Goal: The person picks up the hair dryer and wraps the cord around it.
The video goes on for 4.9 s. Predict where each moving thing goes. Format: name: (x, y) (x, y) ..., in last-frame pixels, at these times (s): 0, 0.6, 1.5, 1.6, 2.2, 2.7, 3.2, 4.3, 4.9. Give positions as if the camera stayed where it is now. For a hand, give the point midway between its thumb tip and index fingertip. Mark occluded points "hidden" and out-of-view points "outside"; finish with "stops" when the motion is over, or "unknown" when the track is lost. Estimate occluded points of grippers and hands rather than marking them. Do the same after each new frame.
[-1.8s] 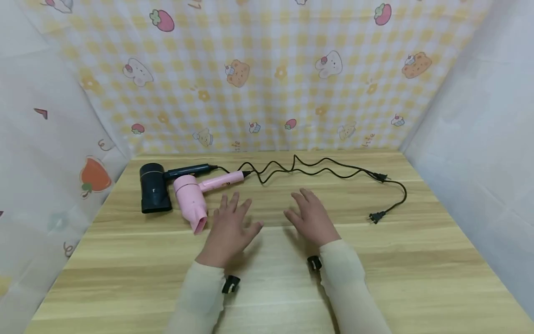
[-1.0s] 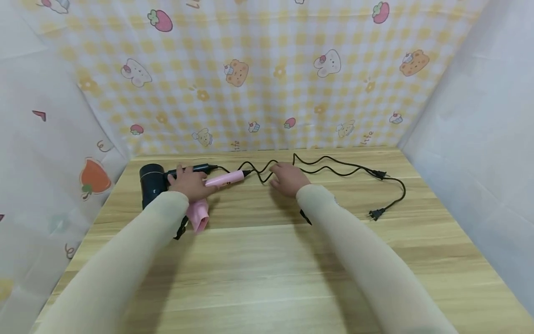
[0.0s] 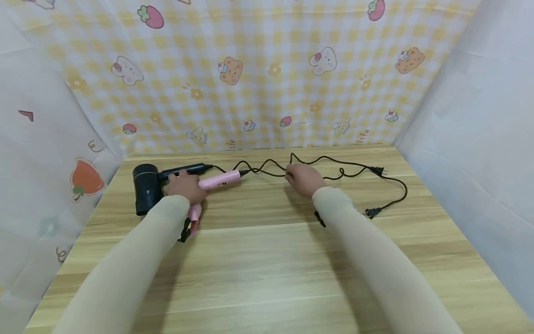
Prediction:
pink hair dryer: (206, 184) (203, 177) (209, 178) (210, 178) (219, 179) (232, 191) (234, 198) (238, 202) (228, 196)
left hand: (197, 187) (192, 179) (196, 177) (196, 177) (210, 177) (221, 186) (226, 192) (231, 196) (221, 189)
right hand: (283, 179) (302, 168) (320, 167) (318, 169) (285, 197) (284, 191) (288, 183) (290, 187) (284, 202)

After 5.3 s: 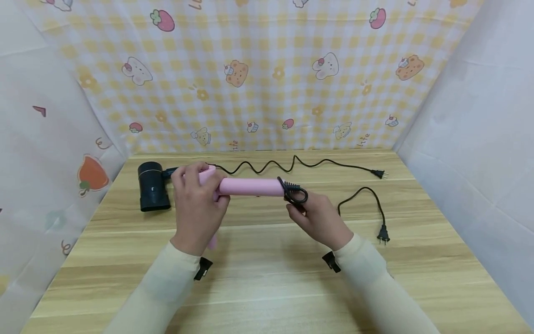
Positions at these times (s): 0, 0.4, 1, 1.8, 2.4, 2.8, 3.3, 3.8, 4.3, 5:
pink hair dryer: (229, 186) (225, 185) (229, 186) (234, 191) (237, 195) (238, 197) (236, 193) (234, 190) (232, 191) (229, 191)
right hand: (285, 206) (280, 215) (285, 210) (291, 188) (294, 185) (288, 189) (279, 201) (273, 215) (273, 223) (282, 234)

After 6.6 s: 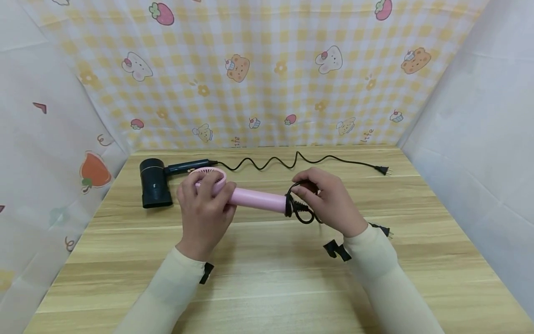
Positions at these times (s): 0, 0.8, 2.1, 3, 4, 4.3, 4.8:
pink hair dryer: (239, 196) (238, 194) (229, 189) (235, 196) (240, 199) stops
right hand: (290, 189) (286, 200) (279, 226) (289, 215) (290, 195) (289, 193) (285, 204)

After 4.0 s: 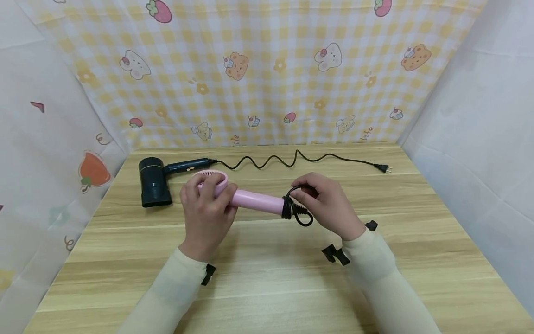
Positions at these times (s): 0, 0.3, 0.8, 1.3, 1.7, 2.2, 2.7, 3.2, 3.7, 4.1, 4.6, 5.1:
pink hair dryer: (239, 198) (241, 199) (241, 198) (235, 194) (229, 191) (230, 190) (237, 197) (240, 198) (242, 201) (244, 203) (240, 198) (233, 192)
left hand: (231, 192) (233, 194) (232, 194) (228, 190) (221, 187) (221, 188) (228, 191) (232, 191) (232, 194) (236, 196) (232, 192) (225, 187)
right hand: (289, 193) (289, 192) (284, 202) (282, 216) (274, 223) (282, 224) (282, 213) (284, 202) (287, 199) (289, 194) (283, 207) (280, 215)

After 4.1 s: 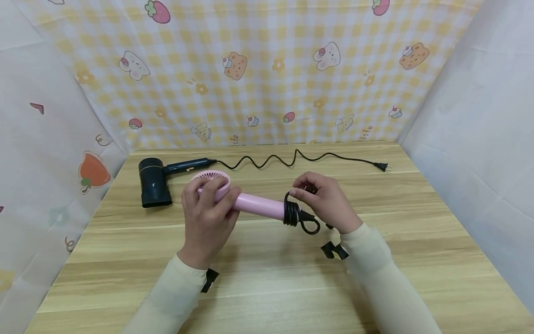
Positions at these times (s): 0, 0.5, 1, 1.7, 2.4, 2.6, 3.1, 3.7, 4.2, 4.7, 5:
pink hair dryer: (244, 202) (240, 197) (233, 192) (232, 185) (237, 190) (238, 191) (238, 193) (239, 193) (234, 190) (230, 187) (229, 187)
left hand: (235, 196) (232, 191) (225, 186) (223, 181) (229, 184) (228, 185) (228, 187) (230, 187) (225, 186) (221, 182) (221, 183)
right hand: (289, 193) (282, 206) (280, 214) (277, 218) (278, 195) (278, 189) (278, 182) (279, 183) (273, 204) (270, 214) (268, 212)

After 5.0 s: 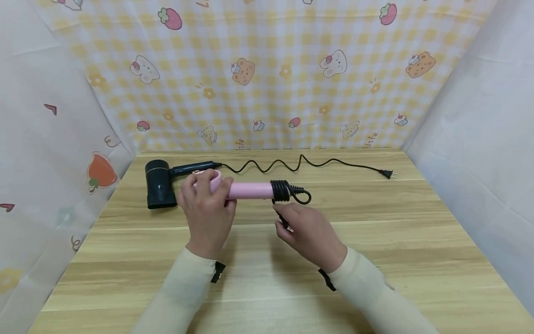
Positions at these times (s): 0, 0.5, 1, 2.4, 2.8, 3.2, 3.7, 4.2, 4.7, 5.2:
pink hair dryer: (235, 190) (242, 192) (248, 197) (242, 203) stops
dark navy hair dryer: (168, 174) (168, 174) (168, 174) (168, 174) (176, 173) (182, 172) (200, 172) (205, 170) (205, 167) (207, 153)
left hand: (227, 187) (235, 188) (240, 201) (225, 181) unknown
right hand: (274, 217) (280, 213) (284, 217) (291, 220) (293, 207) (285, 200) (262, 174) (259, 181) (269, 166) (285, 153)

